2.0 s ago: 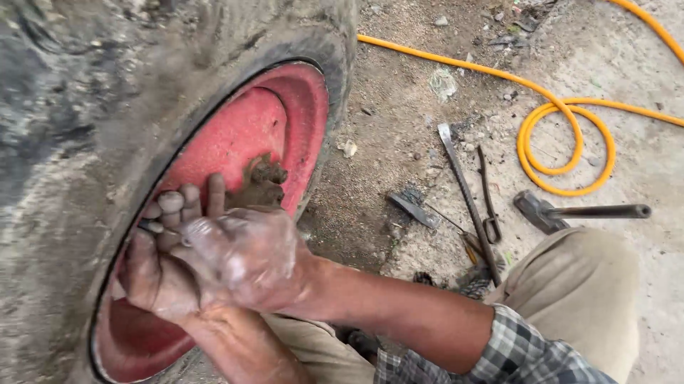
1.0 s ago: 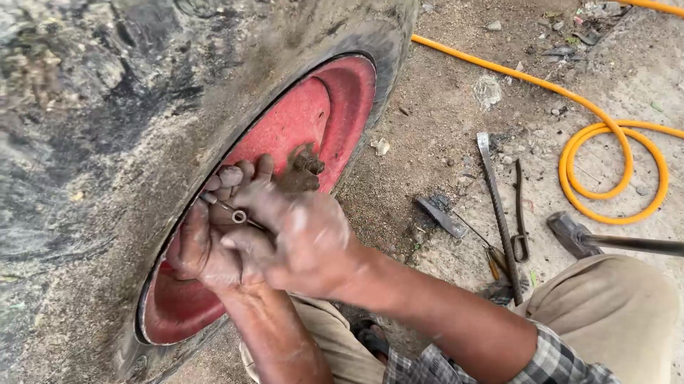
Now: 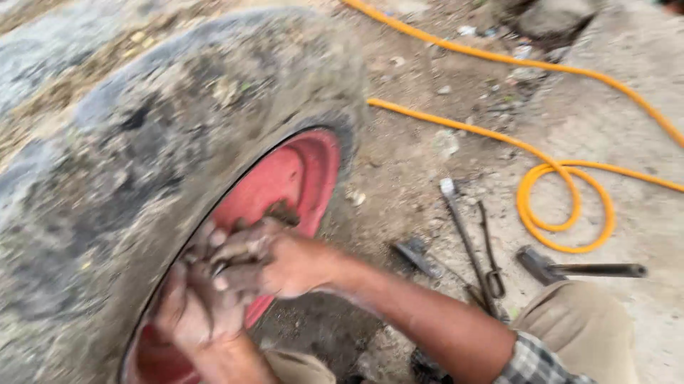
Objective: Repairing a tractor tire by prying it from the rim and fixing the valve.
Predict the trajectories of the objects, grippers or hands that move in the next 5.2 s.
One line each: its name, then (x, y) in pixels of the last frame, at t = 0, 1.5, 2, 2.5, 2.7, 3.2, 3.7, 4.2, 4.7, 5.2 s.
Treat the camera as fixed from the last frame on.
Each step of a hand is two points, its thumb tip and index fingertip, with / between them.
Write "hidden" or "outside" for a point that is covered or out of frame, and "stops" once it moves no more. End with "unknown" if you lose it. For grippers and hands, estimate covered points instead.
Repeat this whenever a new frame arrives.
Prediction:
small metal cross-shaped valve key: (221, 266) hidden hidden (469, 249) stops
long rebar tire lever with flat tip: (469, 247) (469, 247) (460, 248) (485, 245) stops
yellow-handled valve core screwdriver: (466, 291) (466, 291) (466, 291) hidden hidden hidden hidden (70, 374) (79, 376) (87, 378)
right hand: (220, 285)/(216, 281) (431, 265)/(434, 261) (470, 292)/(464, 276) (475, 311)/(481, 317) (465, 304)/(467, 305) (458, 288)/(459, 285) (356, 262)/(352, 256) (188, 294)/(198, 274) (188, 294)/(194, 270) (209, 322)/(203, 299)

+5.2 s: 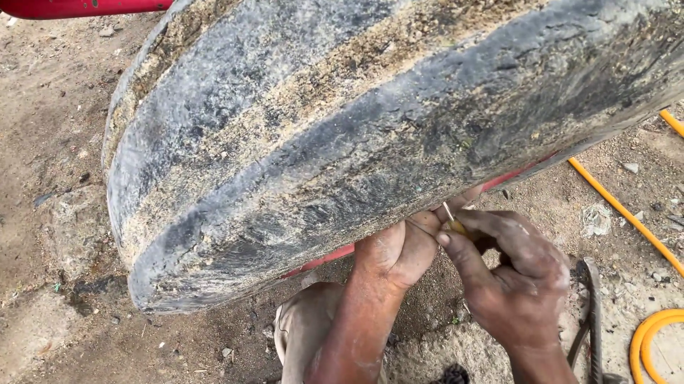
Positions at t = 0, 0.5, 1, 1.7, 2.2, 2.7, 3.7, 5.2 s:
yellow-handled valve core screwdriver: (457, 225) (449, 215) (450, 233) (447, 237) (446, 221) (444, 226) (453, 226) (457, 226)
left hand: (396, 176)/(426, 165) (389, 175)/(424, 166) (387, 184)/(410, 171) (401, 220)/(410, 221) (404, 217)/(418, 196) (411, 211)/(410, 197) (416, 208)/(404, 185) (419, 209)/(405, 182)
right hand: (443, 236)/(459, 215) (436, 222)/(454, 206) (433, 216)/(462, 205) (432, 252)/(469, 230) (456, 238)/(455, 230) (457, 246)/(451, 248) (453, 242)/(441, 237) (443, 245)/(449, 229)

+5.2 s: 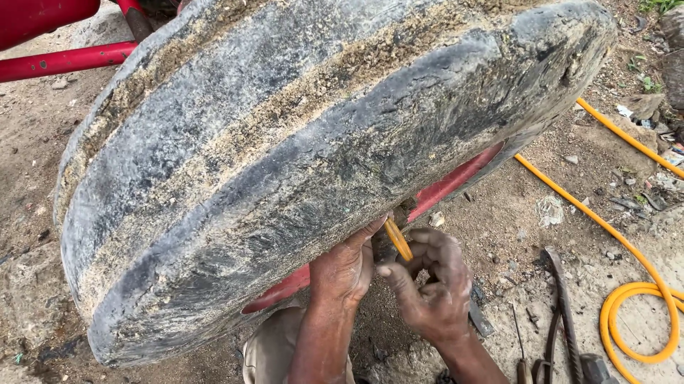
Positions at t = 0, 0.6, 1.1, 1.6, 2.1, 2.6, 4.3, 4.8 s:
yellow-handled valve core screwdriver: (398, 240) (395, 235) (392, 240) (390, 234) (378, 229) (367, 239) (504, 310) (504, 310)
left hand: (375, 226)/(360, 202) (374, 227)/(355, 202) (377, 224)/(357, 199) (371, 219)/(357, 197) (358, 213)/(362, 195) (361, 207)/(366, 193) unknown
right hand: (398, 257)/(404, 241) (412, 254)/(398, 252) (406, 257)/(397, 250) (397, 249)/(401, 247) (403, 235)/(397, 236) (409, 229)/(404, 257) outside unknown

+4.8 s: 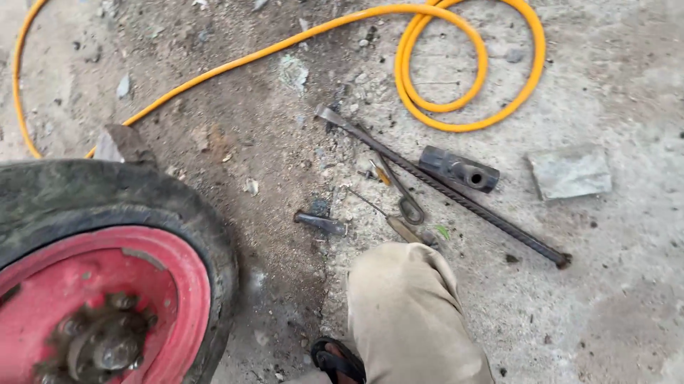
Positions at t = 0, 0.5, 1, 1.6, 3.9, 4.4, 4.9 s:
orange air hose with metal inflator chuck: (427, 11) (415, 68) (394, 160) outside (307, 316) (287, 346) (267, 380)

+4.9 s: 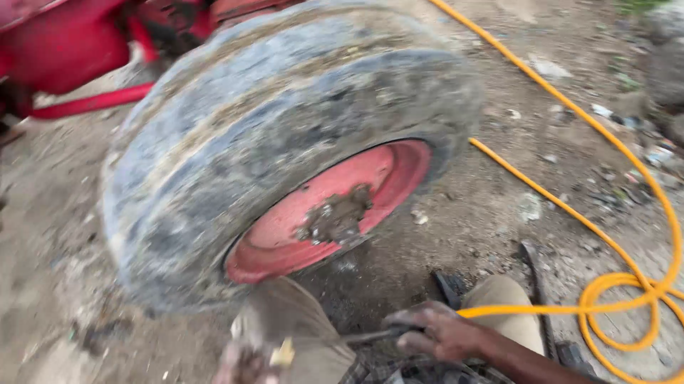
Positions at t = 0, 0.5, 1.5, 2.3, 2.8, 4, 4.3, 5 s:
orange air hose with metal inflator chuck: (465, 314) (409, 276) (388, 258) (377, 272) (371, 271) (371, 270) (374, 270) (374, 264)
left hand: (230, 337)/(252, 315) (272, 195)/(293, 185) (287, 194)/(294, 182) (281, 194)/(293, 185) (281, 194)/(290, 182) (303, 200)/(315, 189) (299, 207)/(305, 197) (309, 204)/(311, 197)
right hand: (404, 344)/(391, 321) (406, 281)/(404, 253) (391, 267)/(392, 243) (387, 264)/(389, 264) (378, 267)/(385, 270) (380, 270)/(389, 283) (382, 268)/(390, 279) (377, 263)/(381, 273)

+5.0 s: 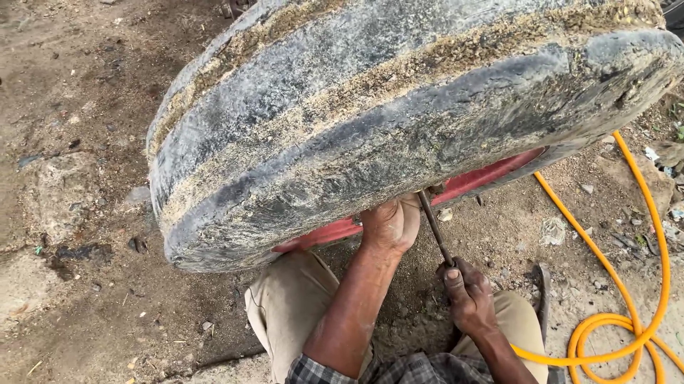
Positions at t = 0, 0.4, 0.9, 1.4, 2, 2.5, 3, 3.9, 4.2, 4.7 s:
orange air hose with metal inflator chuck: (453, 269) (457, 258) (469, 256) (476, 237) (464, 241) (459, 244) (459, 247) (465, 259) (476, 261) (469, 253)
left hand: (396, 182)/(399, 174) (401, 184)/(392, 177) (404, 184)/(400, 173) (369, 180)/(369, 177) (436, 197)/(439, 203) (398, 178)/(404, 169) (394, 176)/(402, 168) (395, 185)/(406, 178) (400, 191)/(412, 182) (393, 190)/(403, 183)
right hand: (452, 267)/(440, 273) (452, 261)/(450, 263) (461, 252)/(461, 254) (473, 239)/(468, 240) (456, 244)/(457, 244) (452, 245)/(457, 248) (451, 245)/(454, 246) (462, 264)/(461, 270) (473, 263)/(473, 266) (462, 255)/(463, 265)

